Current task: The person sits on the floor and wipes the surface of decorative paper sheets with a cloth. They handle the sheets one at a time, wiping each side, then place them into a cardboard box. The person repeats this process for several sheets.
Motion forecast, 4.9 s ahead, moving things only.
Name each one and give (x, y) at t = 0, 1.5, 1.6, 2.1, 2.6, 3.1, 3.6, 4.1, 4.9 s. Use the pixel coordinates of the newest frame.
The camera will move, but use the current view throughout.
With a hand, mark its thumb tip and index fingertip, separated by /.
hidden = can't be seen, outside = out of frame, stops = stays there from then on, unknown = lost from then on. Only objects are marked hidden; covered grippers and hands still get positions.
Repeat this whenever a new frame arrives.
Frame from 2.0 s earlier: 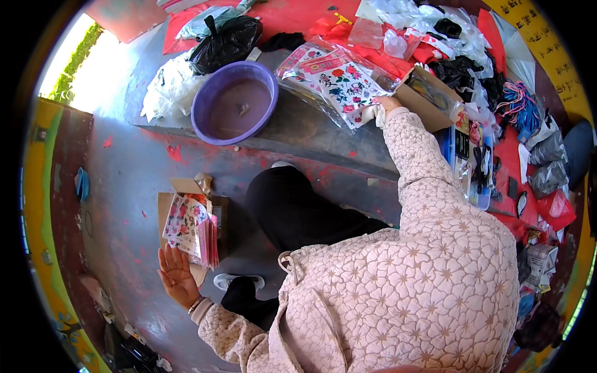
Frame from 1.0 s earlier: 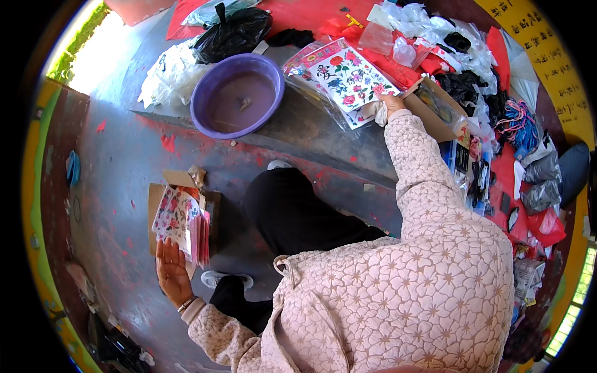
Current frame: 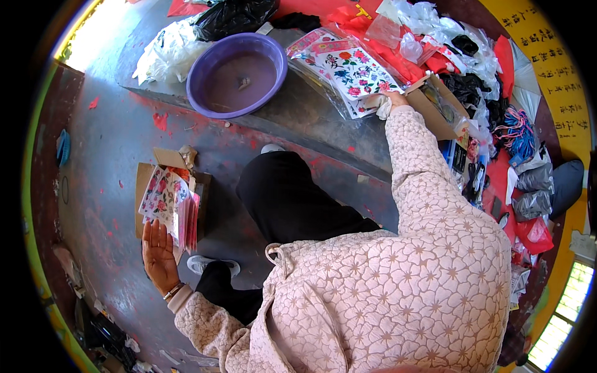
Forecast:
cream cloth: (379, 105) (392, 122) (394, 122) (220, 112) (200, 178) (180, 184) (160, 253) (152, 202) (186, 151)
rose sticker sheet with Chinese characters: (165, 200) (165, 200) (165, 200) (165, 200) (172, 204) (162, 192) (181, 244) (170, 237) (163, 261)
left hand: (144, 244)/(147, 224) (137, 251)/(139, 236) (134, 263)/(135, 250) (128, 271)/(129, 267) (131, 280)/(131, 274) (134, 283)/(133, 276) (172, 264)/(134, 250) (144, 278)/(142, 262) (145, 320)/(138, 299)
right hand: (377, 89)/(375, 89) (388, 109)/(388, 111) (389, 107)/(388, 110) (198, 96)/(200, 98) (192, 204)/(193, 201) (162, 178)/(164, 176) (143, 247)/(137, 246) (131, 181)/(131, 192) (172, 130)/(168, 137)

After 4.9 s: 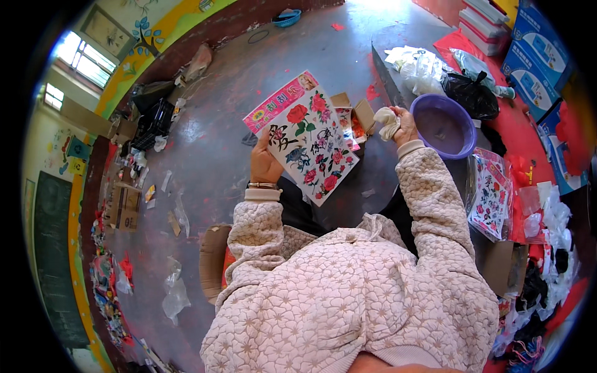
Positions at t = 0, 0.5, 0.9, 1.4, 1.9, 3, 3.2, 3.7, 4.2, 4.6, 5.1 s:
cream cloth: (387, 122) (388, 128) (307, 100) (372, 102) (341, 92) (359, 114) (370, 103) (369, 105) (368, 106) (367, 107) (342, 134)
rose sticker sheet with Chinese characters: (304, 137) (315, 144) (334, 139) (323, 134) (327, 147) (335, 124) (345, 118) (338, 129) (326, 143) (297, 128) (294, 119)
left hand: (263, 129)/(281, 119) (259, 124)/(279, 115) (290, 105)/(312, 99) (273, 113)/(293, 106) (294, 118)/(307, 114) (300, 111)/(304, 106) (300, 115)/(298, 102) (315, 135)/(319, 132) (305, 137)/(312, 124) (265, 131)/(268, 117) (255, 133)/(258, 123)
right hand: (394, 106)/(389, 105) (398, 106)/(389, 108) (309, 100)/(306, 95) (372, 87)/(370, 87) (340, 83)/(339, 77) (349, 89)/(347, 93) (357, 83)/(356, 86) (322, 103)/(323, 100) (302, 103)/(301, 99) (365, 85)/(359, 92) (332, 107)/(327, 112)

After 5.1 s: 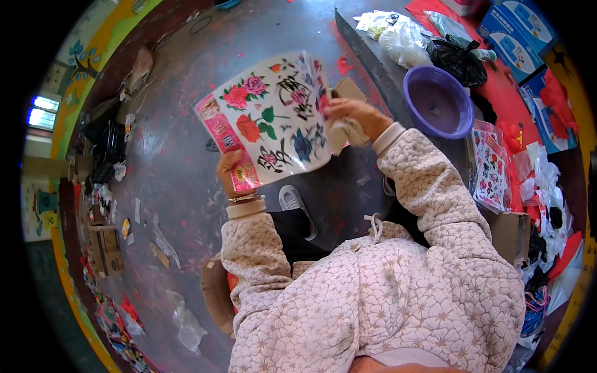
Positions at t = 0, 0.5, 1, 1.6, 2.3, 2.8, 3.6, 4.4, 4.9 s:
cream cloth: (345, 134) (380, 105) (385, 115) (403, 118) (399, 92) (395, 76) (379, 127) (340, 117) (314, 111)
rose sticker sheet with Chinese characters: (272, 119) (300, 106) (326, 143) (359, 151) (355, 141) (333, 142) (316, 134) (319, 148) (327, 156)
left hand: (233, 155)/(233, 141) (233, 140)/(237, 120) (297, 144)/(289, 124) (340, 173)/(344, 138) (326, 164)/(340, 142) (307, 156)/(308, 120) (277, 134)/(283, 117) (288, 147)/(289, 123) (297, 138)/(306, 126)
right hand: (327, 102)/(320, 108) (365, 71)/(358, 76) (359, 88)/(355, 96) (377, 99)/(376, 106) (311, 125)/(310, 121) (397, 51)/(393, 56) (348, 117)/(341, 117) (350, 87)/(347, 82) (315, 106)/(310, 98)

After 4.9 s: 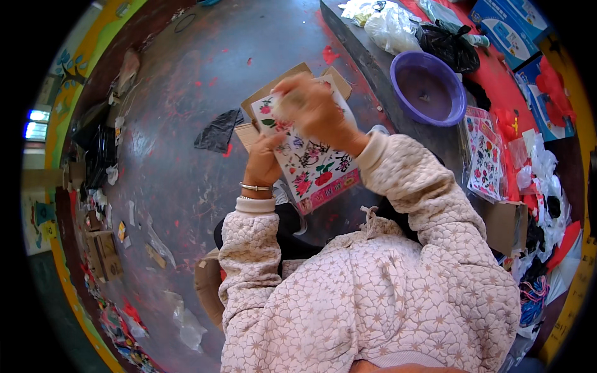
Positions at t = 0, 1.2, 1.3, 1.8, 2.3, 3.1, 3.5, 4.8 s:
cream cloth: (292, 104) (333, 146) (345, 110) (350, 113) (346, 88) (325, 85) (356, 68) (303, 112)
rose sticker sheet with Chinese characters: (311, 149) (267, 123) (272, 125) (289, 119) (295, 135) (303, 144) (289, 130) (311, 142)
left hand: (278, 132)/(287, 119) (226, 125)/(244, 109) (224, 125)/(241, 109) (233, 131)/(264, 113) (269, 145)/(280, 120) (264, 153)/(283, 123) (260, 148)/(272, 120) (279, 123)/(290, 120)
right hand: (293, 99)/(287, 91) (320, 134)/(314, 130) (333, 101)/(330, 99) (329, 93)/(325, 96) (335, 72)/(333, 73) (325, 74)/(323, 69) (362, 52)/(353, 49) (320, 82)/(317, 95)

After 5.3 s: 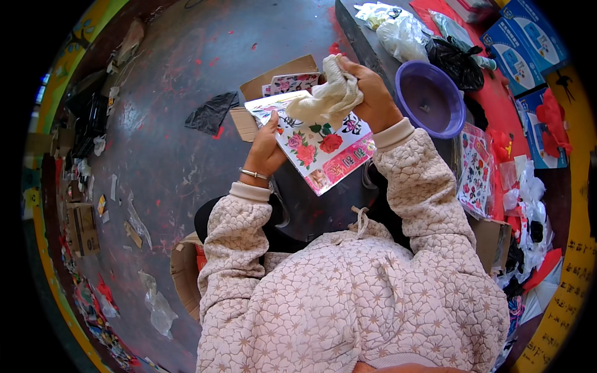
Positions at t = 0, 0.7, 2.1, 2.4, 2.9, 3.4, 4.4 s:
cream cloth: (328, 96) (309, 97) (271, 94) (273, 93) (283, 116) (305, 114) (394, 36)
rose sticker sheet with Chinese characters: (315, 138) (316, 138) (272, 122) (274, 123) (259, 83) (268, 96) (292, 119)
left hand: (276, 111)/(297, 108) (278, 116)/(296, 109) (255, 110)/(268, 100) (249, 108)/(263, 99) (238, 112)/(254, 100) (246, 105)/(267, 96) (257, 106)/(277, 98)
right hand: (342, 57)/(329, 63) (333, 72)/(322, 69) (316, 105)/(308, 86) (321, 97)/(321, 90) (325, 88)/(322, 95) (327, 93)/(322, 101) (375, 50)/(368, 45)

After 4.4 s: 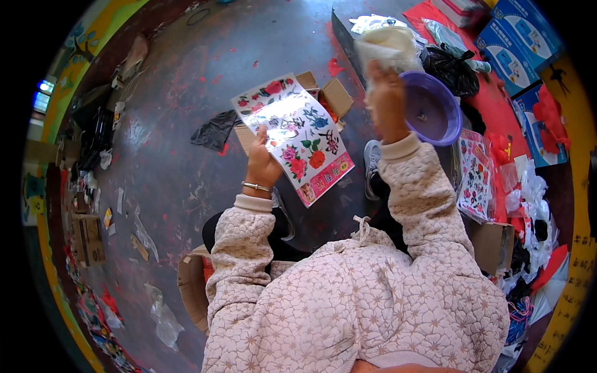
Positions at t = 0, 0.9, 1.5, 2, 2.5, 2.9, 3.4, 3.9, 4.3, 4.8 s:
cream cloth: (387, 52) (296, 107) (287, 116) (299, 123) (350, 97) (268, 131) (345, 58) (364, 90) (376, 112) (372, 90)
rose sticker sheet with Chinese characters: (296, 135) (293, 137) (282, 121) (280, 99) (307, 115) (312, 100) (304, 93) (301, 89) (315, 106) (332, 107)
left hand: (262, 124)/(281, 116) (261, 126)/(278, 116) (275, 124)/(277, 116) (290, 137)/(288, 119) (275, 116)/(287, 103) (259, 118)/(276, 98) (263, 92)/(288, 76) (255, 92)/(273, 77) (269, 96)/(289, 89) (293, 117)/(306, 109)
right hand: (370, 68)/(364, 63) (309, 122)/(303, 102) (307, 125)/(300, 122) (299, 123)/(304, 104) (337, 95)/(340, 79) (281, 147)/(268, 111) (341, 74)/(341, 53) (364, 64)/(345, 67) (355, 75)/(340, 78) (356, 75)/(348, 74)

